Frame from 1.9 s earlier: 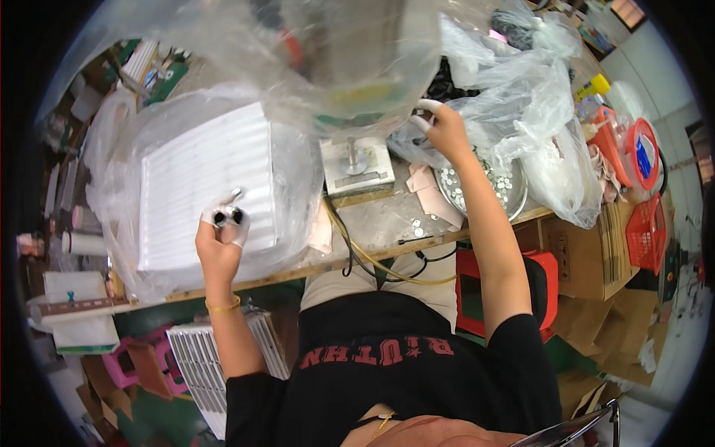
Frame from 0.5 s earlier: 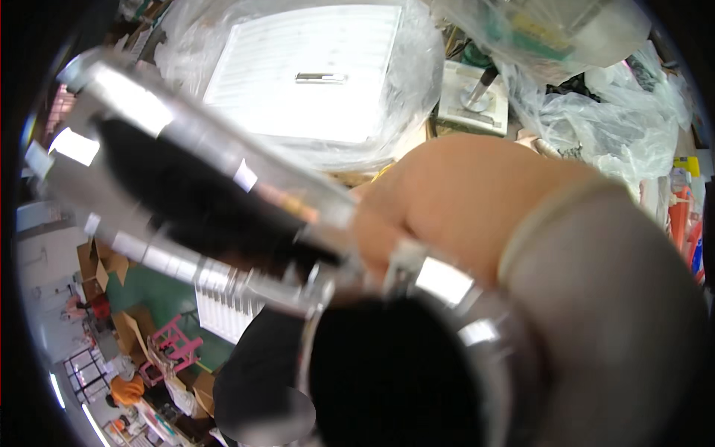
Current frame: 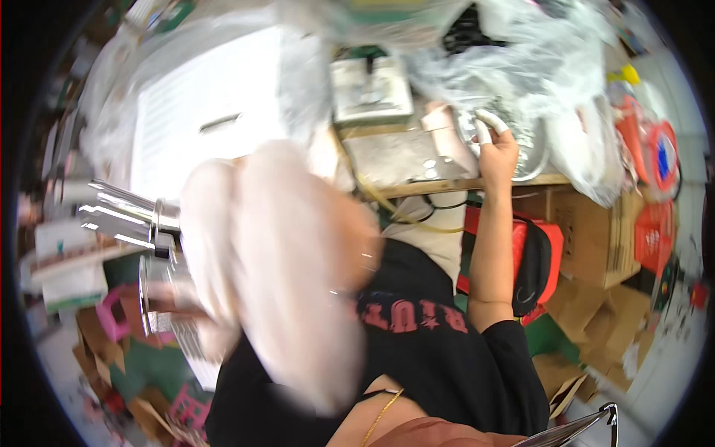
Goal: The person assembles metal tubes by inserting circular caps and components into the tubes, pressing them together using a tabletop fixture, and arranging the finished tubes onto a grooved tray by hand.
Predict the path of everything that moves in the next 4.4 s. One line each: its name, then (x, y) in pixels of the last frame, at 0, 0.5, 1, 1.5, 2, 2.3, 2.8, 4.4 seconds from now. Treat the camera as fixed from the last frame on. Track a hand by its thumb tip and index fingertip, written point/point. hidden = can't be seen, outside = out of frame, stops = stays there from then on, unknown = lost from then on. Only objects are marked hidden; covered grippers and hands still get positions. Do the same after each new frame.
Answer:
shiny metal tube: (132, 218) (264, 119) (282, 123) (360, 88) (373, 117) (341, 134) (315, 129) (397, 75)
shiny metal tube: (168, 285) (295, 128) (306, 130) (368, 92) (380, 119) (354, 136) (334, 142) (380, 137)
shiny metal tube: hidden (308, 134) (323, 136) hidden hidden hidden (347, 147) (384, 140)
left hand: (224, 351)/(218, 347) (298, 121)/(307, 108) (329, 130)/(328, 117) (375, 106)/(358, 91) (375, 135)/(365, 112) (364, 155)/(355, 119) (358, 142)/(358, 134) (363, 132)/(362, 120)
right hand: (476, 124)/(478, 112) (478, 129)/(479, 122) (478, 124)/(474, 115) (471, 129)/(468, 117) (389, 80)/(387, 69) (388, 88)/(382, 77) (382, 91)/(374, 73) (387, 99)/(393, 80)

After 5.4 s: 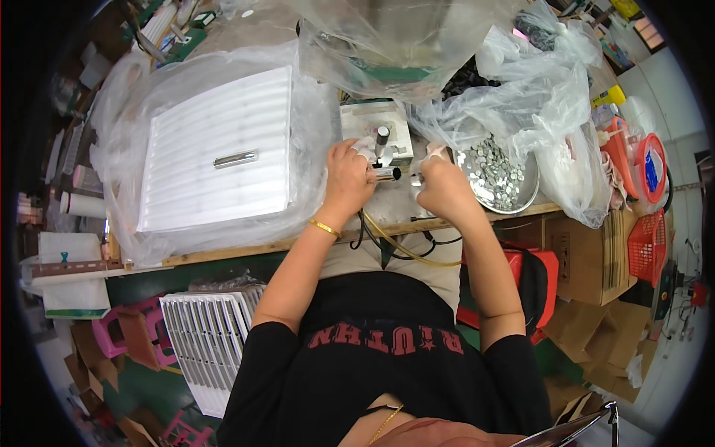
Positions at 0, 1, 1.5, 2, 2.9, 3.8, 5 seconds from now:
shiny metal tube: (382, 140) (402, 121) (390, 130) (385, 118) (226, 174) (235, 173) (235, 173)
shiny metal tube: (385, 173) (392, 180) (389, 175) (374, 177) (236, 189) (393, 162) (342, 175)
shiny metal tube: (385, 178) (392, 184) (389, 180) (374, 181) (237, 193) (394, 167) (342, 184)
black plastic insert: hidden hidden hidden hidden hidden (393, 119) (381, 128)
left hand: (368, 172)/(366, 163) (370, 176)/(369, 169) (370, 173)/(368, 164) (354, 173)/(358, 155) (219, 198)/(222, 184) (376, 165)/(372, 159) (364, 178)/(352, 171)
right hand: (422, 187)/(422, 176) (387, 140)/(401, 126) (380, 145)/(396, 137) (381, 130)/(391, 122) (448, 89)/(442, 84) (397, 122)/(398, 109) (469, 167)/(462, 158)

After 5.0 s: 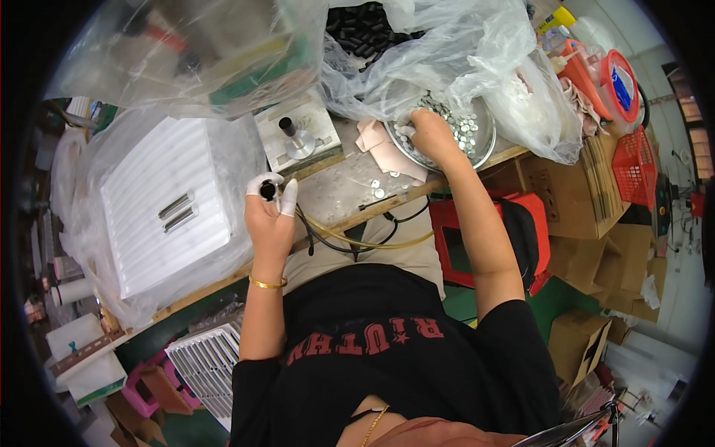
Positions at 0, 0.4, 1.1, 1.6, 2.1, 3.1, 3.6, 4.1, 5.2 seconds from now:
shiny metal tube: (268, 190) (266, 195) (264, 182) (253, 197) (257, 182) (334, 82) (320, 98) (301, 126) (256, 188)
shiny metal tube: (271, 199) (261, 209) (268, 191) (269, 197) (273, 180) (309, 150) (317, 159) (318, 167) (266, 226)
left hand: (292, 185)/(277, 182) (283, 194)/(277, 187) (282, 184)/(269, 176) (276, 185)/(279, 172) (292, 181)/(294, 163) (300, 159)/(285, 138) (306, 166)/(298, 168) (301, 174)/(293, 156) (239, 197)/(235, 172)
right hand: (411, 131)/(402, 123) (418, 114)/(417, 107) (391, 113)/(389, 106) (293, 119)/(297, 110) (300, 120)/(297, 112) (324, 89)/(318, 94) (305, 113)/(303, 110) (306, 147)/(320, 138) (302, 133)/(303, 116)

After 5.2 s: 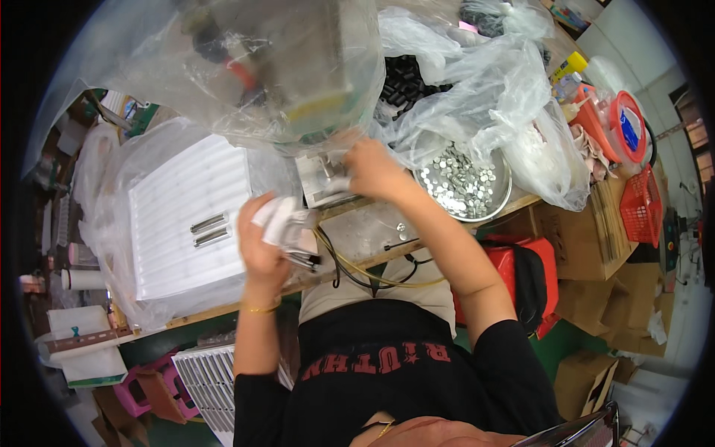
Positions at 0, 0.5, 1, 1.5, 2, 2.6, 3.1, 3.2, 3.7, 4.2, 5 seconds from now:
shiny metal tube: (293, 221) (214, 254) stops
shiny metal tube: (302, 257) (238, 250) (345, 180) (341, 196) (320, 217) (328, 218) (345, 208) (339, 211) (317, 214) (339, 227) (351, 161)
black plastic insert: hidden hidden (325, 153) (329, 178) stops
left hand: (278, 228)/(279, 204) (237, 246)/(229, 214) (329, 193)/(324, 189) (324, 202)/(320, 199) (307, 221)/(306, 185) (321, 218)/(316, 186) (329, 210)/(323, 181) (324, 215)/(317, 185) (302, 205)/(323, 218) (318, 215)/(350, 209) (348, 205)/(329, 183)
right hand: (337, 174)/(339, 158) (405, 102)/(404, 99) (333, 158)/(332, 142) (420, 163)/(419, 154) (452, 193)/(450, 188) (454, 181)/(445, 180) (401, 173)/(398, 164) (359, 169)/(355, 159) (335, 166)/(336, 157) (369, 211)/(344, 196) (341, 183)/(345, 161)

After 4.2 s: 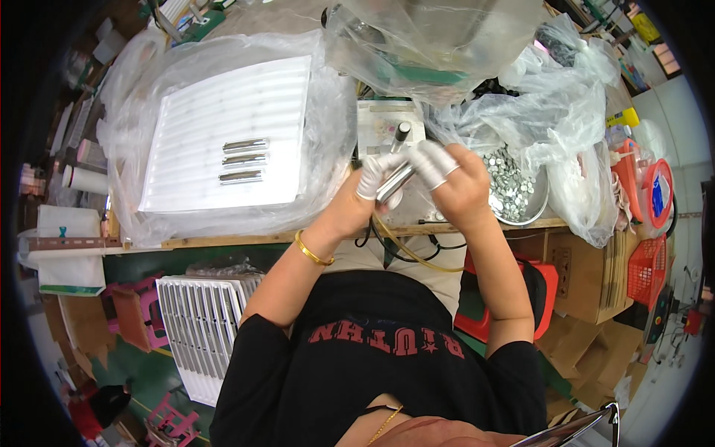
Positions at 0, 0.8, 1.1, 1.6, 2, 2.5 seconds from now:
shiny metal tube: (395, 181) (424, 124) (427, 122) (451, 123) (462, 152) (465, 157)
left hand: (384, 161)/(407, 169) (398, 168)/(387, 140) (398, 169)/(390, 138) (400, 164)/(382, 129) (369, 148)/(355, 118) (372, 154)/(367, 147)
right hand: (428, 176)/(413, 152) (407, 141)/(417, 122) (409, 140)/(417, 124) (428, 135)/(435, 116) (443, 159)/(451, 144) (447, 166)/(455, 149)

